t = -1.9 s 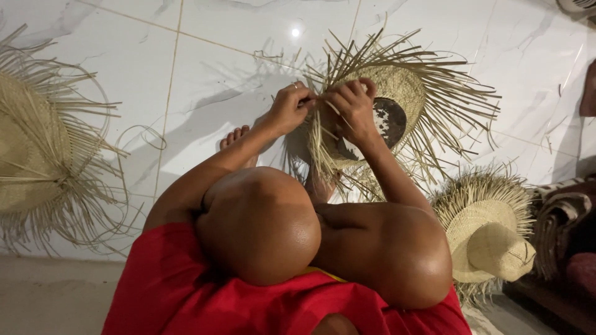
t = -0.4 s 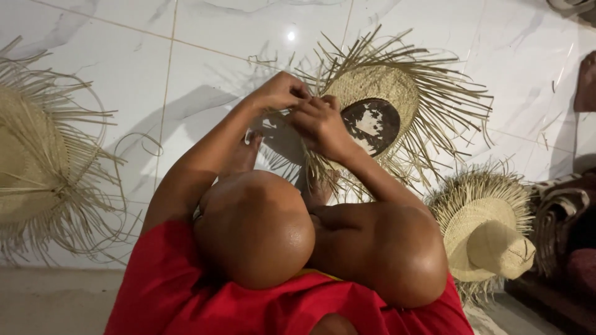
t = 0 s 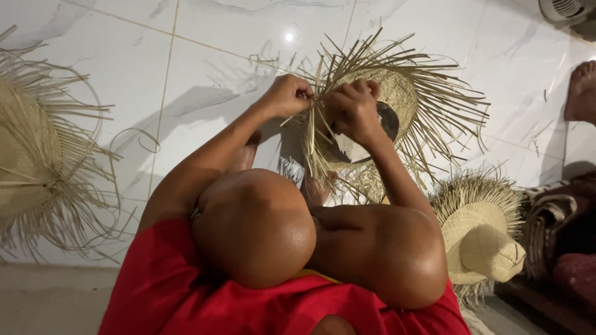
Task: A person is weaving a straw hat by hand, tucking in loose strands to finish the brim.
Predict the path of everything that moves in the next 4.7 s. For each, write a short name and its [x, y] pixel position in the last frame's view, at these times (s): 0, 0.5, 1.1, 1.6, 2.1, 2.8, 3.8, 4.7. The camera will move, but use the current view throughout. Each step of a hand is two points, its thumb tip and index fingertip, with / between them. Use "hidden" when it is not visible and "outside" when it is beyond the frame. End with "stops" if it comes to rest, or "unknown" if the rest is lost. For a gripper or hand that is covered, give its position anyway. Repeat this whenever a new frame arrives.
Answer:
left hand: [312, 106]/[311, 103] [310, 102]/[310, 100] [312, 102]/[312, 98] [316, 101]/[313, 99] [315, 101]/[312, 98] [312, 102]/[309, 101] [313, 96]/[312, 95] [316, 94]/[314, 94]
right hand: [329, 106]/[325, 101] [317, 102]/[323, 103] [317, 86]/[323, 85] [323, 107]/[318, 104] [319, 109]/[317, 107] [318, 106]/[320, 104] [318, 101]/[319, 106] [320, 92]/[325, 88]

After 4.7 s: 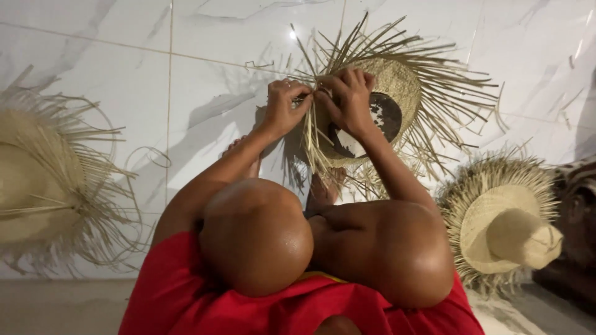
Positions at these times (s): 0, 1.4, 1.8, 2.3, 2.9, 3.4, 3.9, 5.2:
left hand: [312, 96]/[310, 97] [308, 93]/[303, 87] [299, 97]/[301, 95] [300, 100]/[301, 96] [299, 95]/[294, 88] [298, 94]/[297, 90] [301, 93]/[303, 91] [305, 93]/[307, 88]
right hand: [316, 93]/[321, 88] [314, 93]/[318, 91] [295, 108]/[296, 114] [317, 96]/[318, 92] [305, 92]/[312, 91] [303, 90]/[311, 89] [308, 93]/[311, 91] [310, 83]/[315, 83]

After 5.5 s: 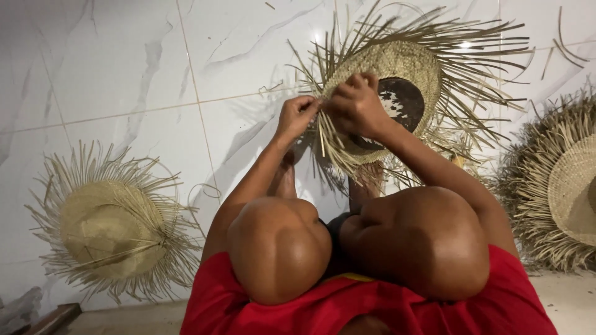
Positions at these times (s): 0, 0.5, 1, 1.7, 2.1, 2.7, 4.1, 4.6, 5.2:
right hand: [327, 110]/[331, 110] [326, 101]/[329, 96] [317, 107]/[313, 105] [314, 110]/[325, 107] [317, 107]/[329, 108] [316, 113]/[326, 113] [319, 95]/[321, 98] [323, 103]/[319, 97] [321, 78]/[325, 82]

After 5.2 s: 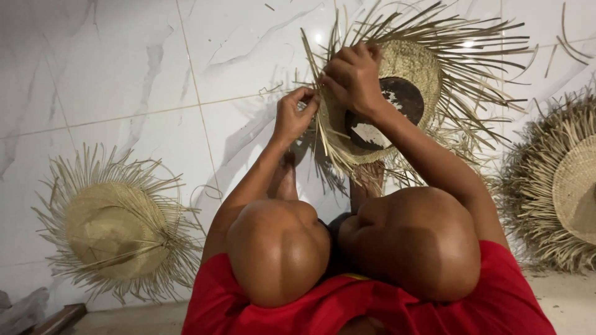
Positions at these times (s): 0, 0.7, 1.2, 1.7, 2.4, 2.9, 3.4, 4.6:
right hand: [320, 76]/[324, 80] [323, 96]/[323, 93] [308, 115]/[308, 119] [318, 109]/[329, 107] [329, 87]/[335, 89] [319, 100]/[318, 98] [317, 96]/[317, 93] [330, 109]/[331, 109]

